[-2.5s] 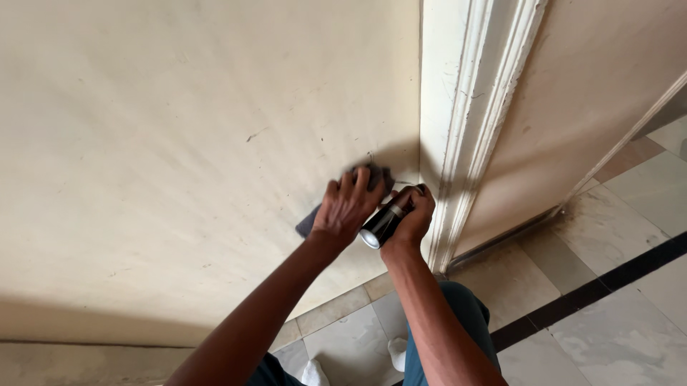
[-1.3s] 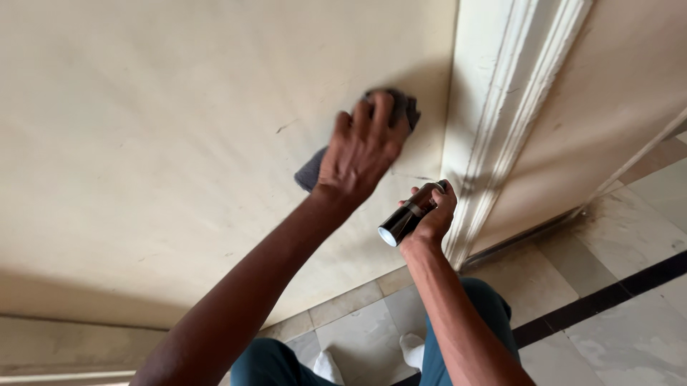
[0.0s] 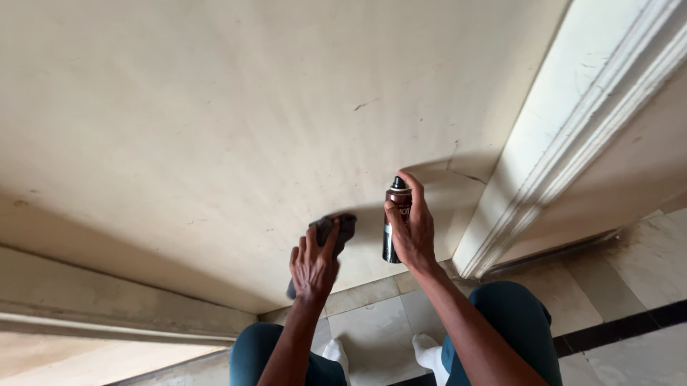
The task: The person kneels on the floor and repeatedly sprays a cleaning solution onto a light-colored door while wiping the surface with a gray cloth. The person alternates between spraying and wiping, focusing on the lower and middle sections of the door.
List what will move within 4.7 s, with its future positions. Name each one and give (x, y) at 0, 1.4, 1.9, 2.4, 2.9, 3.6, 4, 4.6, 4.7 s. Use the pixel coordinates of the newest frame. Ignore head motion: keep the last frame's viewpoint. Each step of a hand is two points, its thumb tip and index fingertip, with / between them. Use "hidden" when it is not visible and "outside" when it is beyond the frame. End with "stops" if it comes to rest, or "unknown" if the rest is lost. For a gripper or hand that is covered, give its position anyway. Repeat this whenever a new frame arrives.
gray cloth: (325, 246) (309, 228) (310, 232) (323, 224) (291, 223) (305, 220) (300, 212) (290, 212) (290, 213)
brown and black spray can: (396, 220) (351, 240) (350, 243) (360, 241) (330, 253) (340, 264) (346, 258) (333, 276) (336, 273)
left hand: (325, 251)/(333, 219) (304, 223)/(280, 208) (281, 221)/(289, 222) (311, 236)/(332, 224) (271, 224)/(276, 211) (280, 231)/(295, 209) (303, 225)/(272, 212) (297, 229)/(290, 208) (295, 228)/(289, 212)
right hand: (387, 201)/(400, 174) (345, 226)/(337, 196) (348, 224)/(340, 197) (362, 215)/(349, 191) (323, 257)/(314, 220) (336, 249)/(326, 201) (338, 250)/(328, 204) (328, 270)/(323, 202) (331, 266)/(325, 200)

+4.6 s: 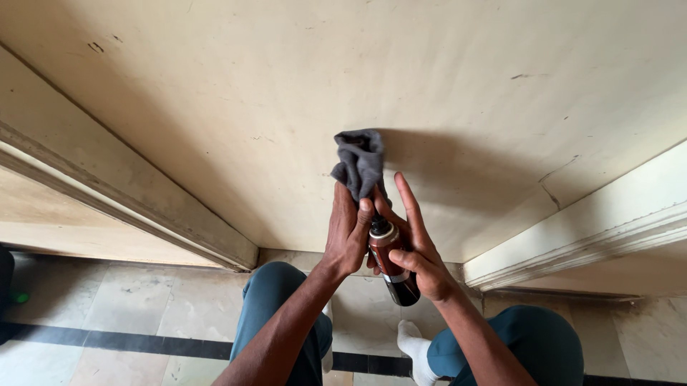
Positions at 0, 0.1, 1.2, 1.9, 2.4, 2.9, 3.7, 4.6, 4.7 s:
gray cloth: (360, 174) (358, 175) (354, 171) (364, 173) (325, 183) (253, 96) (250, 169) (285, 170) (314, 183)
brown and black spray can: (393, 263) (398, 261) (466, 220) (440, 219) (445, 226) (459, 221) (476, 206) (461, 208) (452, 207)
left hand: (364, 196)/(358, 169) (361, 194)/(354, 173) (364, 167)/(368, 136) (363, 178)/(391, 156) (331, 184)/(365, 169) (267, 114)/(259, 78) (266, 178)/(238, 151) (294, 179)/(285, 149) (316, 193)/(315, 162)
right hand: (393, 256)/(404, 177) (399, 253)/(407, 176) (503, 198)/(500, 160) (433, 206)/(458, 171) (445, 206)/(470, 173) (468, 199)/(498, 170) (490, 184)/(522, 162) (465, 185)/(498, 161) (455, 185)/(488, 159)

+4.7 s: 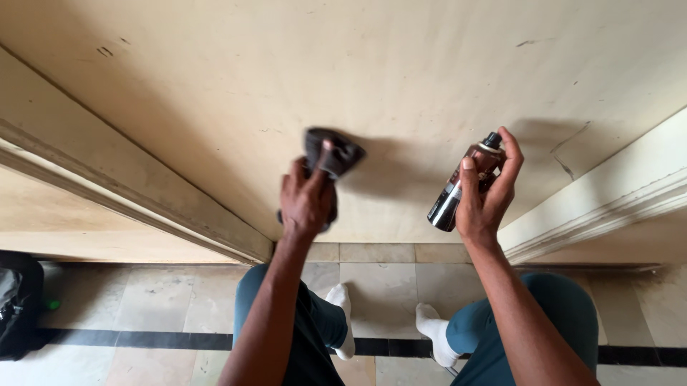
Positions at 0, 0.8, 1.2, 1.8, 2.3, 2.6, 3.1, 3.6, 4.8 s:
gray cloth: (325, 170) (359, 188) (332, 163) (319, 162) (301, 158) (301, 134) (342, 166) (325, 104) (347, 80)
brown and black spray can: (465, 182) (456, 187) (454, 186) (461, 187) (463, 185) (463, 187) (469, 191) (479, 191) (481, 194)
left hand: (328, 180)/(325, 150) (362, 192)/(367, 168) (340, 173)/(333, 146) (326, 169)/(311, 143) (313, 162)/(293, 142) (315, 150)/(298, 129) (341, 171)/(362, 146) (332, 127)/(320, 86) (339, 115)/(365, 86)
right hand: (466, 160)/(499, 131) (453, 166)/(484, 136) (451, 165)/(482, 135) (457, 167)/(488, 135) (459, 167)/(491, 136) (458, 169)/(491, 136) (462, 171)/(497, 138) (480, 167)/(514, 140) (480, 171)/(516, 139)

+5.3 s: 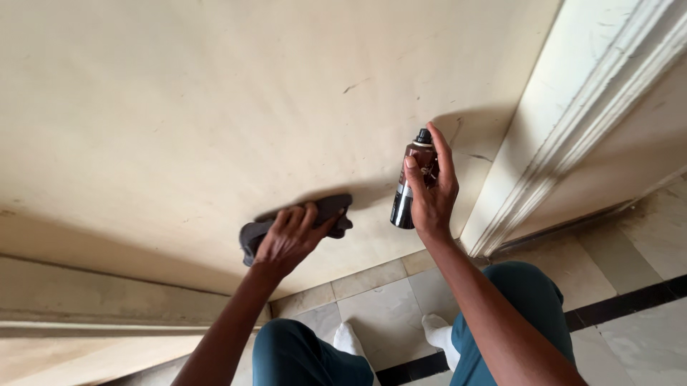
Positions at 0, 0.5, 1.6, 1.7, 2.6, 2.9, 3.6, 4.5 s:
gray cloth: (297, 223) (196, 37) (374, 160) (382, 142) (449, 30) (469, 50) (436, 154) (424, 116)
brown and black spray can: (413, 180) (450, 174) (457, 179) (457, 178) (461, 177) (462, 179) (470, 192) (469, 184)
left hand: (316, 223)/(346, 209) outside (421, 165)/(437, 152) (420, 154)/(446, 132) (480, 56)/(509, 23) (498, 53)/(507, 35) (466, 159)/(464, 154) (439, 120)/(453, 98)
right hand: (410, 161)/(428, 127) (477, 147)/(487, 138) (481, 151)/(495, 147) (485, 154)/(498, 151) (502, 170)/(490, 164) (506, 169)/(497, 165) (502, 174)/(515, 179) (503, 167)/(506, 168)

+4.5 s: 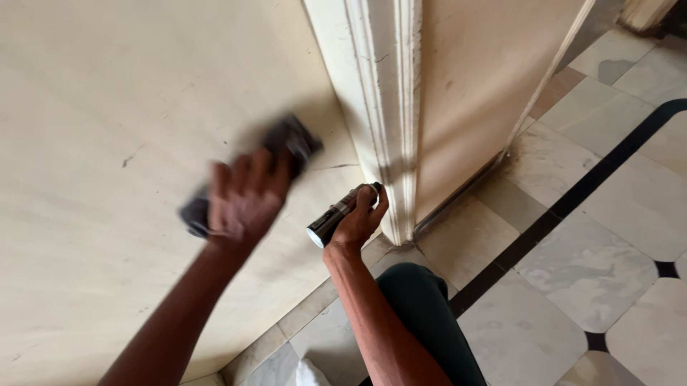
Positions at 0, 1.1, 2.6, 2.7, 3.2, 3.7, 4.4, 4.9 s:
gray cloth: (258, 172) (194, 163) (175, 253) (155, 230) (204, 263) (204, 264) (200, 258) (104, 215)
brown and black spray can: (343, 214) (329, 219) (323, 230) (320, 230) (303, 227) (302, 221) (303, 218) (311, 215)
left hand: (277, 170)/(279, 147) (210, 180)/(191, 172) (180, 264)/(179, 243) (169, 242)/(161, 221) (211, 273)/(205, 245) (216, 264)/(192, 240) (210, 259)/(190, 243) (129, 242)/(98, 227)
right hand: (365, 191)/(375, 186) (345, 192)/(363, 187) (334, 201)/(341, 193) (329, 202)/(343, 193) (306, 199)/(329, 177) (305, 191)/(328, 170) (310, 192)/(329, 169) (320, 185)/(336, 168)

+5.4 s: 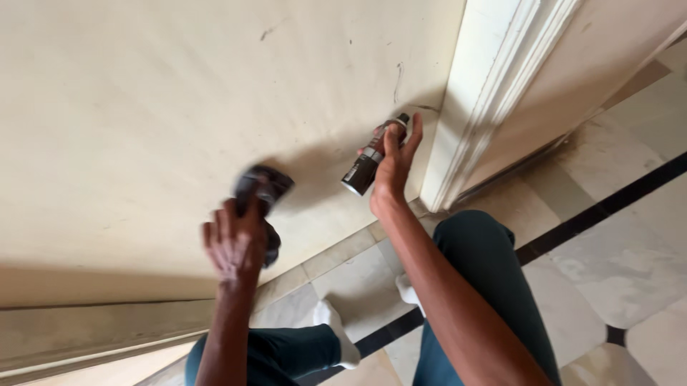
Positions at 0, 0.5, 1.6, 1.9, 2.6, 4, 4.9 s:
gray cloth: (261, 204) (249, 224) (179, 237) (153, 262) (201, 261) (113, 84) (169, 227)
brown and black spray can: (375, 155) (343, 159) (224, 259) (195, 283) (162, 313) (121, 341) (123, 369)
left hand: (252, 205)/(254, 181) (242, 234)/(241, 214) (191, 266)/(162, 241) (186, 270)/(165, 252) (148, 301)/(136, 274) (66, 338)/(79, 300) (80, 375)/(67, 358)
right hand: (392, 123)/(415, 113) (334, 139)/(375, 99) (199, 247)/(209, 219) (179, 246)/(166, 239) (199, 243)/(186, 236) (159, 144)/(98, 99) (172, 250)/(148, 260)

